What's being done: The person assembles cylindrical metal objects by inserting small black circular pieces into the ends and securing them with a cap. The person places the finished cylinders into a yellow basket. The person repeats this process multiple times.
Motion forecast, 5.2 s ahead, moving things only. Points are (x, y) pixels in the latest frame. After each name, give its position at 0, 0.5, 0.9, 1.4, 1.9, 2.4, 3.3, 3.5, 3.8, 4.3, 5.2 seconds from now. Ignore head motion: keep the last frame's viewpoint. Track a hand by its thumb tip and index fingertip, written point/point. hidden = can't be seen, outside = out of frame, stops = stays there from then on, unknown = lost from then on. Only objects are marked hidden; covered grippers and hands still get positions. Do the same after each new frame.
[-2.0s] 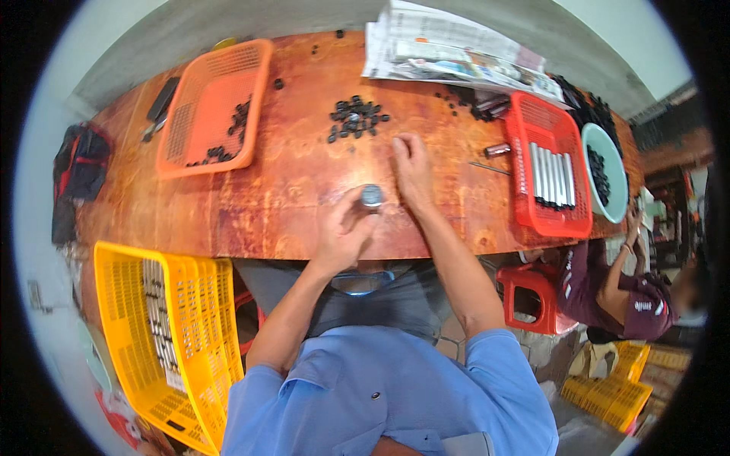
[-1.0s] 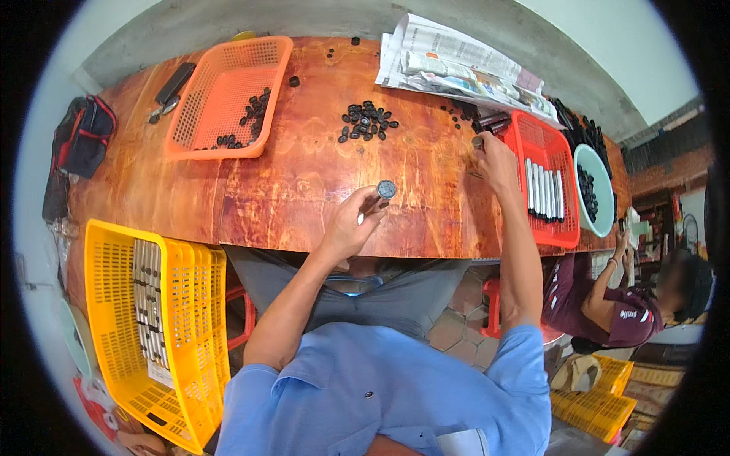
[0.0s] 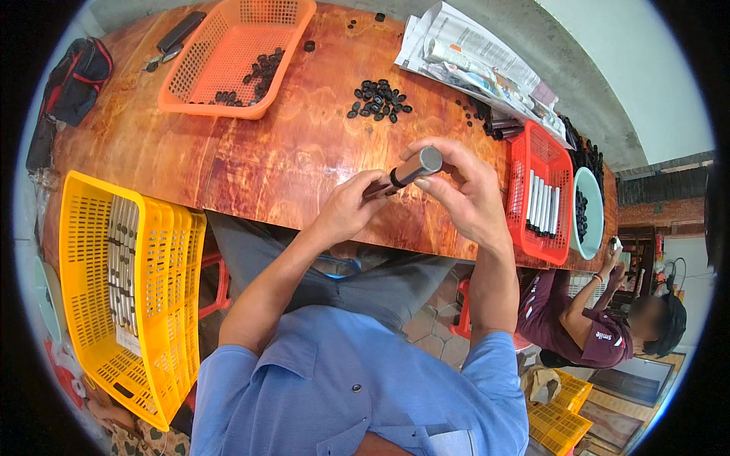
silver metal flashlight tube: (382, 188) (383, 190) (385, 191) (391, 195) (390, 198) (366, 167) (358, 159) (351, 162) (201, 218) (107, 302) (188, 348)
short metal pressing cylinder: (416, 166) (418, 167) (421, 169) (417, 181) (455, 133) (478, 103) (506, 154) (506, 154) (506, 154) hidden hidden
left hand: (384, 200)/(387, 175) (381, 201)/(387, 176) (384, 202)/(388, 178) (385, 205)/(392, 183) (381, 205)/(389, 186) (373, 192)/(371, 174) (366, 177)/(362, 149) (357, 180)/(352, 156) (208, 226)/(210, 215) (101, 297)/(86, 292) (177, 352)/(178, 358)
right hand: (421, 181)/(416, 148) (419, 180)/(420, 149) (405, 173)/(413, 154) (435, 129)/(438, 175) (455, 132)/(445, 186) (482, 107)/(478, 129) (411, 143)/(414, 137) (375, 140)/(375, 135) (381, 139)/(381, 132) (394, 132)/(394, 125) (397, 123)/(403, 121)

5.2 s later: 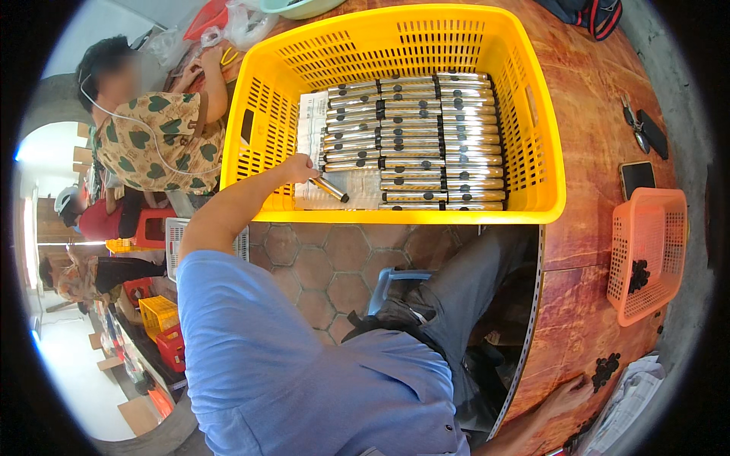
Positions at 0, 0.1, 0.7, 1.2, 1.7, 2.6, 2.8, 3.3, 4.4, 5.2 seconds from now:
silver metal flashlight tube: (327, 187) (329, 185) (349, 178) (353, 177) (357, 172) (358, 172) (355, 173) hidden hidden hidden
left hand: (318, 175)/(309, 173) (315, 179)/(312, 170) (326, 180)/(316, 174) (331, 183)/(319, 175) (345, 192)/(335, 177) (344, 184)/(335, 171) (345, 168)/(330, 158) (379, 97)/(375, 96) (570, 335)/(562, 336) (567, 338)/(560, 336)
right hand: (584, 375)/(584, 377) (584, 375)/(584, 378) (585, 375)/(584, 377) (585, 374)/(585, 376) (585, 374)/(585, 376) (585, 375)/(586, 375) (583, 375)/(586, 375) (575, 373)/(578, 373) outside outside

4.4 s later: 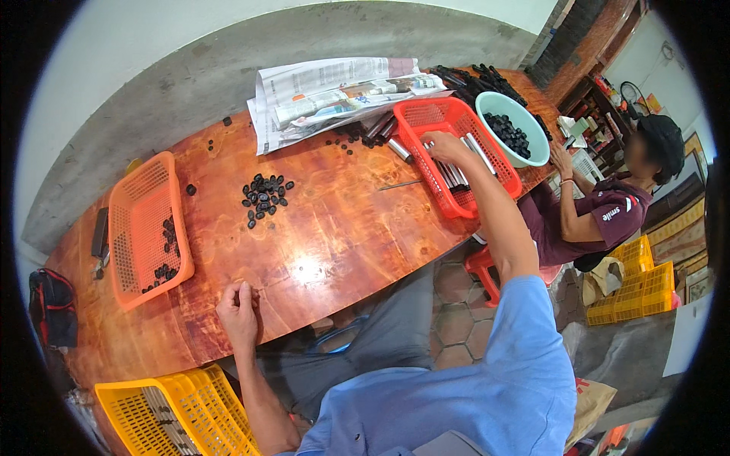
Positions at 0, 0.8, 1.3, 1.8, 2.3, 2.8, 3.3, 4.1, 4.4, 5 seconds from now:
silver metal flashlight tube: hidden hidden (416, 161) (288, 249) (282, 249) (287, 248) (290, 249) stops
thin metal pick tool: (399, 185) (399, 185) (399, 185) (399, 185) (399, 185) (399, 185) (399, 185) (399, 185) (395, 186) (309, 210)
black oval button cap: hidden hidden hidden (284, 189) (286, 189) (294, 208) stops
left hand: (245, 282)/(252, 288) (249, 283)/(255, 288) (261, 275)/(263, 268) (285, 245)/(288, 237) (277, 247)/(279, 232) (282, 244)/(284, 231) (286, 246)/(286, 231) stops
right hand: (428, 152)/(424, 141) (437, 160)/(437, 154) (423, 124)/(419, 110) (292, 189)/(290, 179) (298, 185)/(295, 179) (304, 198)/(302, 196) (310, 205)/(308, 196) (354, 190)/(348, 180) (408, 181)/(406, 172) (325, 198)/(319, 194)

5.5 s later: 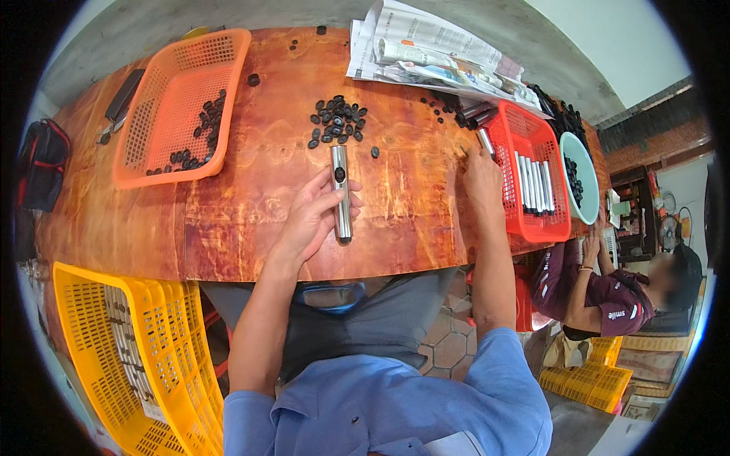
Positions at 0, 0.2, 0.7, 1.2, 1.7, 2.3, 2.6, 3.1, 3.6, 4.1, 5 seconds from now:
silver metal flashlight tube: (341, 193) (338, 193) (341, 191) (346, 196) (339, 199) (328, 197) (331, 199) (320, 202) (324, 200) (331, 206) (338, 192)
black oval button cap: (374, 152) (374, 152) (373, 153) (342, 180) (336, 180) (330, 181) (327, 181) (331, 183) (335, 185) (339, 187) hidden
left hand: (341, 189)/(345, 167) (339, 187)/(344, 169) (341, 185)/(346, 170) (350, 193)/(353, 166) (337, 180)/(348, 168) (316, 172)/(341, 168) (316, 172)/(344, 170) (305, 171)/(336, 178) (314, 169)/(338, 177) (331, 185)/(344, 186) (343, 203)/(353, 178)
right hand: (473, 163)/(473, 156) (454, 159)/(456, 150) (378, 157)/(380, 145) (359, 184)/(358, 167) (347, 194)/(345, 176) (370, 192)/(371, 180) (369, 193)/(370, 184) (370, 193)/(370, 185) (371, 190)/(369, 183) (370, 189)/(368, 182) (374, 182)/(369, 175)

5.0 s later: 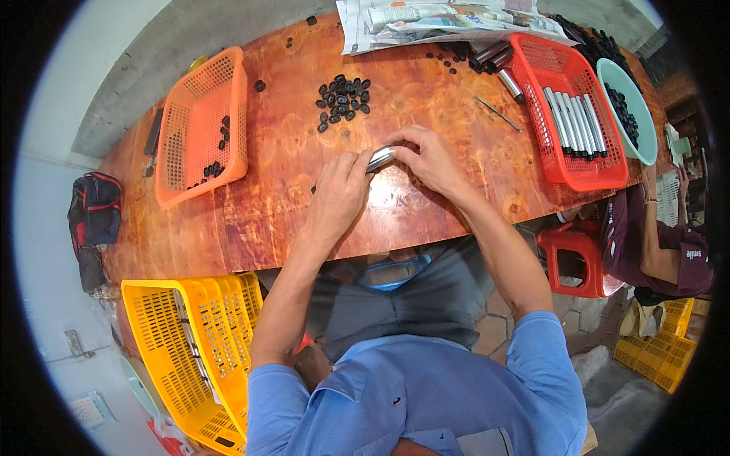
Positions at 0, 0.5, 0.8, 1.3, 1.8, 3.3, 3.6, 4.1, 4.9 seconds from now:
silver metal flashlight tube: (359, 168) (363, 173) (363, 179) (364, 178) (364, 182) (344, 174) (341, 192) (346, 195) (341, 216)
left hand: (367, 178)/(369, 151) (372, 182)/(373, 158) (375, 185)/(376, 165) (375, 184)/(375, 163) (373, 192)/(372, 168) (337, 155)/(349, 149) (327, 160)/(352, 165) (332, 162)/(358, 170) (314, 189)/(351, 183)
right hand: (395, 151)/(390, 144) (400, 164)/(396, 154) (404, 170)/(401, 161) (372, 130)/(377, 120) (376, 134)/(381, 116) (399, 113)/(401, 109) (395, 116)/(397, 113) stops

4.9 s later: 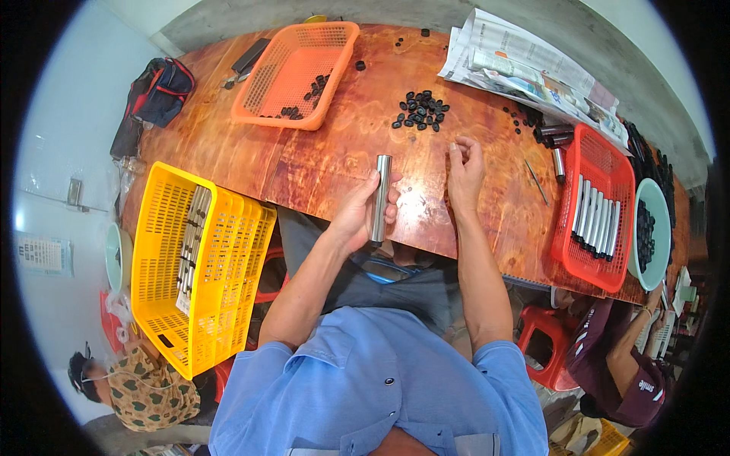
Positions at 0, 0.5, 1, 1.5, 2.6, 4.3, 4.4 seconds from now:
silver metal flashlight tube: (380, 198) (376, 194) (375, 190) (383, 186) (388, 186) (394, 198) (393, 198)
black oval button cap: hidden hidden hidden hidden (391, 168) (396, 183) (396, 184)
left hand: (370, 168)/(400, 178) (371, 165)/(392, 176) (371, 160)/(392, 171) (383, 166)/(398, 173) (386, 174)/(395, 165) (390, 183)/(403, 172) (389, 183)/(403, 173)
right hand: (453, 144)/(457, 140) (457, 147)/(460, 144) (456, 148)/(460, 146) (456, 149)/(459, 145) (430, 173)/(433, 164) (401, 189)/(401, 177) (400, 191)/(400, 178)

